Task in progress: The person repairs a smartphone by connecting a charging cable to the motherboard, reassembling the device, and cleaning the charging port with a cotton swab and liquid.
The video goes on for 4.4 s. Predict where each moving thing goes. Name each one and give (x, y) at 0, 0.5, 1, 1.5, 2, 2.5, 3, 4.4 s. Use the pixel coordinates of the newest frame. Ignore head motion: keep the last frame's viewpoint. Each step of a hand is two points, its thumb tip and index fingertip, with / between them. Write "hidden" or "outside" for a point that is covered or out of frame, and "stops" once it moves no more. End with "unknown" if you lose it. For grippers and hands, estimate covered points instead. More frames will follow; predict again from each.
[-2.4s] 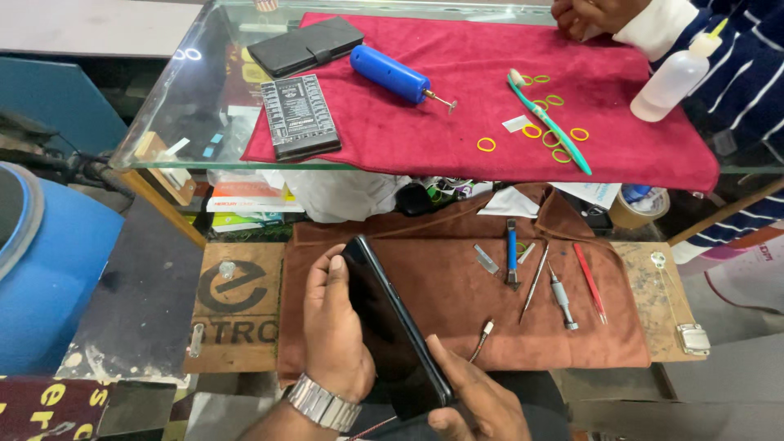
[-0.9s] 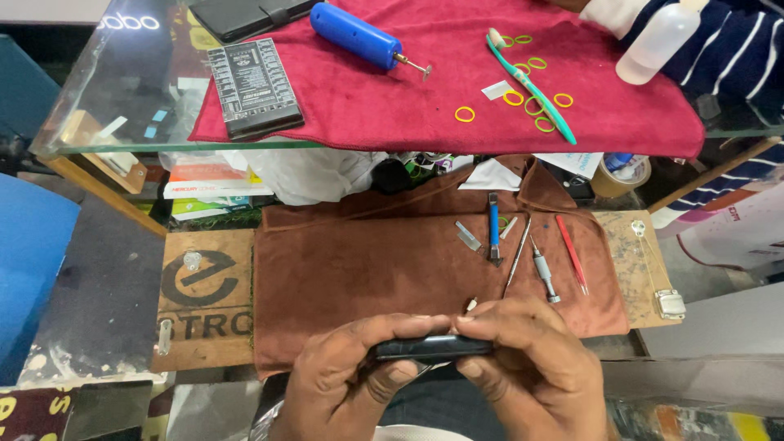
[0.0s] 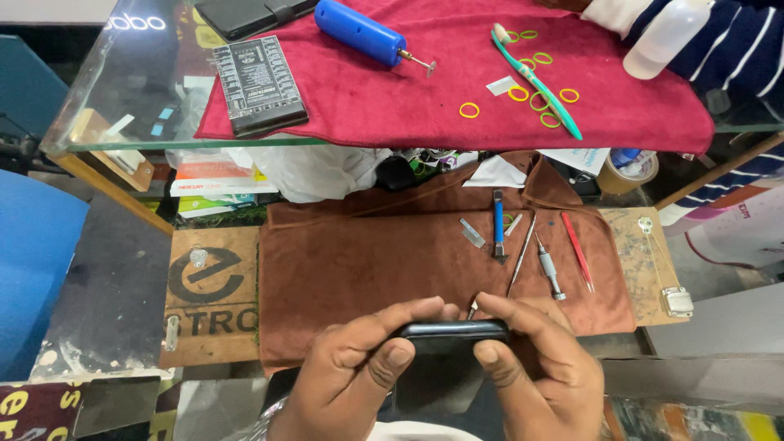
black smartphone: (451, 336) (448, 345) (440, 359) (448, 358) (429, 362) (439, 363) (431, 355) (413, 342)
left hand: (405, 345)/(434, 310) (414, 346)/(429, 325) (451, 390)/(439, 319) (456, 373)/(451, 337) (432, 378)/(432, 344) (452, 377)/(452, 338) (422, 337)/(418, 311) (385, 355)/(377, 326)
right hand: (476, 348)/(488, 305) (472, 356)/(484, 328) (458, 368)/(473, 331) (466, 374)/(476, 331) (453, 382)/(459, 338) (455, 380)/(467, 343) (452, 369)/(460, 318) (500, 350)/(505, 316)

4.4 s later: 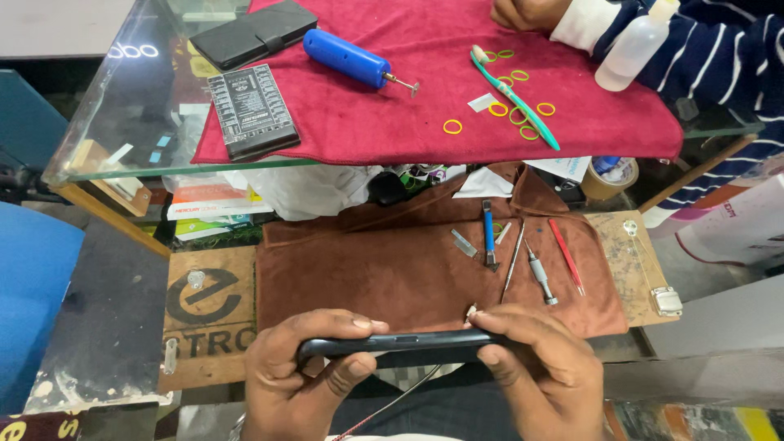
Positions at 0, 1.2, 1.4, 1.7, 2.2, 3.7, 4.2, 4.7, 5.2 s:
black smartphone: (398, 347) (406, 328) (417, 337) (405, 349) (409, 354) (423, 339) (422, 320) (446, 346) (432, 356)
left hand: (371, 359)/(362, 332) (397, 345)/(383, 300) (383, 347)/(362, 302) (404, 368)/(402, 331) (418, 362)/(410, 338) (376, 332)/(383, 310) (322, 300)/(350, 281) (419, 361)/(413, 326) (439, 369)/(424, 326)
right hand: (482, 350)/(485, 317) (445, 353)/(447, 313) (463, 367)/(456, 325) (454, 370)/(437, 323) (450, 369)/(444, 331) (448, 346)/(462, 307) (490, 352)/(503, 326) (459, 361)/(477, 311) (467, 356)/(476, 335)

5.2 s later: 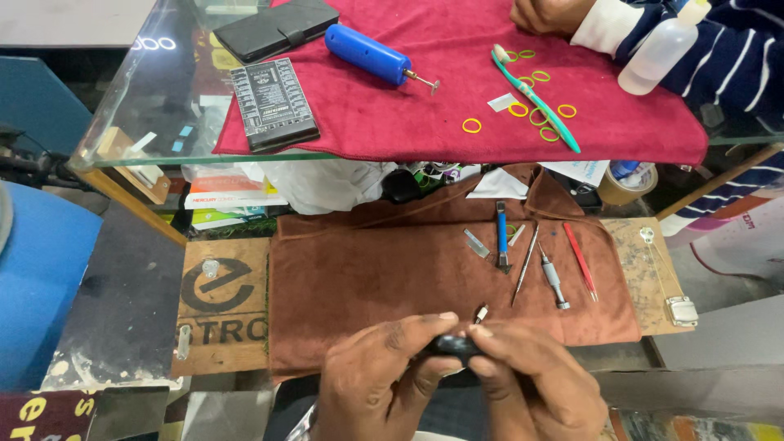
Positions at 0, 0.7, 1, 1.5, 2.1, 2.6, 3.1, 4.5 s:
black smartphone: (451, 348) (444, 335) (449, 335) (438, 344) (364, 277) (365, 270) (354, 262) (354, 262)
small SIM card tray: hidden hidden hidden hidden hidden (478, 280) (462, 287) (402, 291)
left hand: (457, 361)/(443, 318) (428, 347)/(411, 325) (424, 347)/(412, 321) (408, 357)/(404, 330) (331, 263)/(394, 279) (386, 272)/(368, 273) (405, 291)/(398, 270) (414, 302)/(413, 289)
right hand: (483, 350)/(492, 330) (503, 337)/(508, 311) (514, 332)/(520, 309) (454, 343)/(458, 324) (502, 273)/(510, 258) (485, 296)/(492, 278) (461, 309)/(475, 290) (455, 238)/(465, 219)

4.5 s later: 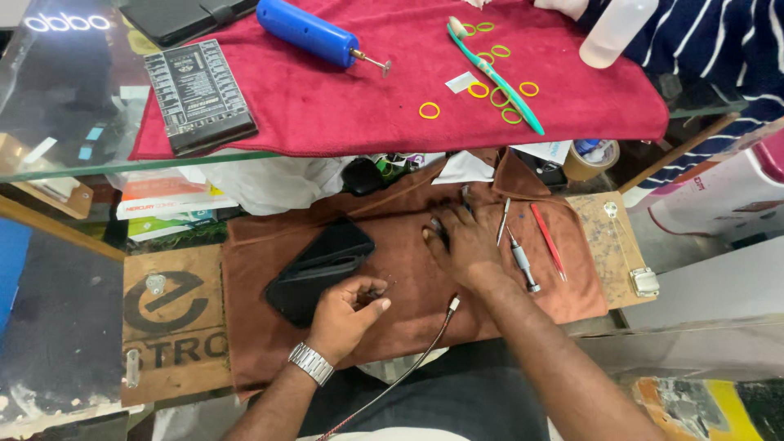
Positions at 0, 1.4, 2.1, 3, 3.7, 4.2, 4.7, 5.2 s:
clear squeeze bottle with yellow nozzle: (616, 29) (616, 29) (616, 29) (653, 28) (426, 252) (437, 236) (518, 265) (533, 266)
small white cleaning wipe: hidden hidden (519, 161) (603, 116) (448, 262) (435, 292) (441, 278) (441, 278)
right hand: (427, 232)/(436, 210) (513, 135)/(501, 130) (517, 173)/(522, 167) (633, 14)/(663, 3) (427, 273)/(447, 230) (424, 253)/(448, 216) (524, 285)/(502, 251) (546, 286)/(517, 250)

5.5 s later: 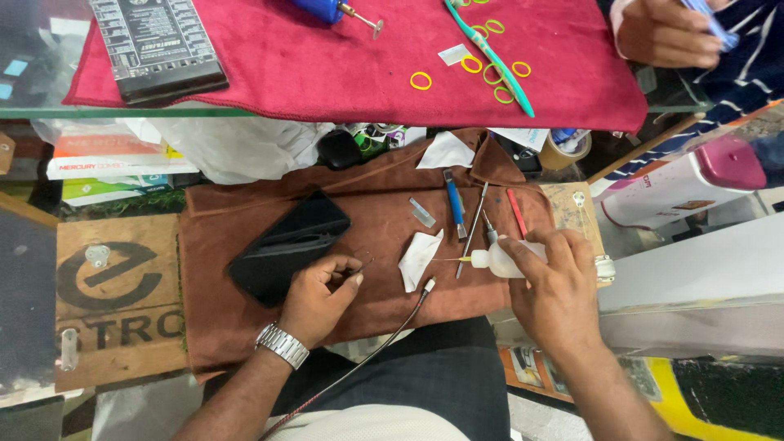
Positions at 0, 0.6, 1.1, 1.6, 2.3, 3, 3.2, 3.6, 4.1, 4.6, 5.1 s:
clear squeeze bottle with yellow nozzle: (513, 258) (476, 64) (423, 7) stops
small white cleaning wipe: (419, 258) (419, 258) (419, 258) (412, 261) (399, 292) (365, 296) (374, 277) (368, 281) (367, 297) (368, 288) (387, 255)
left hand: (358, 278)/(357, 267) (356, 277)/(356, 265) (352, 277)/(353, 261) (355, 278)/(356, 262) (354, 280)/(354, 260) (355, 281)/(358, 265) (355, 280)/(355, 266) (350, 277)/(353, 256) (355, 277)/(357, 274) (352, 274)/(355, 272) (374, 272)/(357, 256)
right hand: (523, 280)/(505, 243) (456, 94)/(487, 45) (456, 71)/(486, 51) (431, 259)/(427, 246) (403, 256)/(401, 255) (362, 255)/(358, 274) (385, 241)/(372, 252) (370, 262)/(372, 243) (367, 255)/(362, 276) (363, 268)/(368, 250) (378, 244)/(384, 222)

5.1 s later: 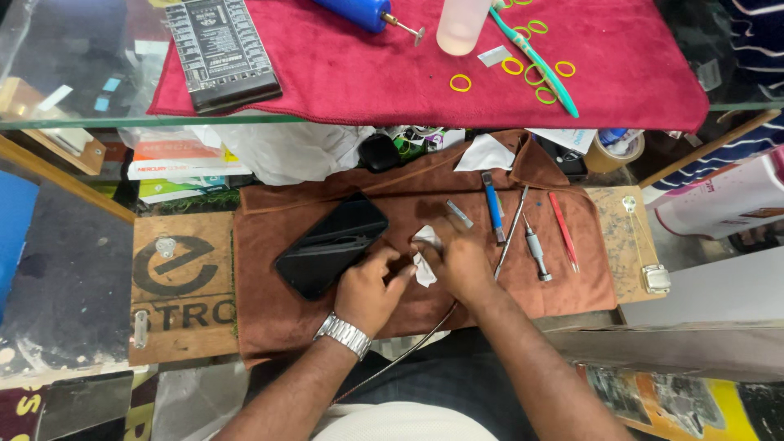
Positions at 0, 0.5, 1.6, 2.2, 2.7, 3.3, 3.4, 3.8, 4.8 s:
small white cleaning wipe: (425, 255) hidden (433, 256) (407, 239) (402, 245) (404, 244) (404, 244) (405, 243) (395, 252)
left hand: (413, 271)/(396, 255) (397, 276)/(394, 264) (394, 263)/(391, 264) (398, 270)/(393, 263) (399, 271)/(390, 264) (396, 273)/(383, 257) (393, 275)/(383, 256) (401, 270)/(387, 266) (399, 272)/(389, 266)
right hand: (417, 244)/(423, 223) (418, 282)/(407, 266) (437, 243)/(431, 234) (418, 264)/(409, 252) (417, 268)/(407, 256) (411, 268)/(404, 254) (411, 271)/(403, 260) (416, 260)/(409, 250) (409, 263)/(404, 249)

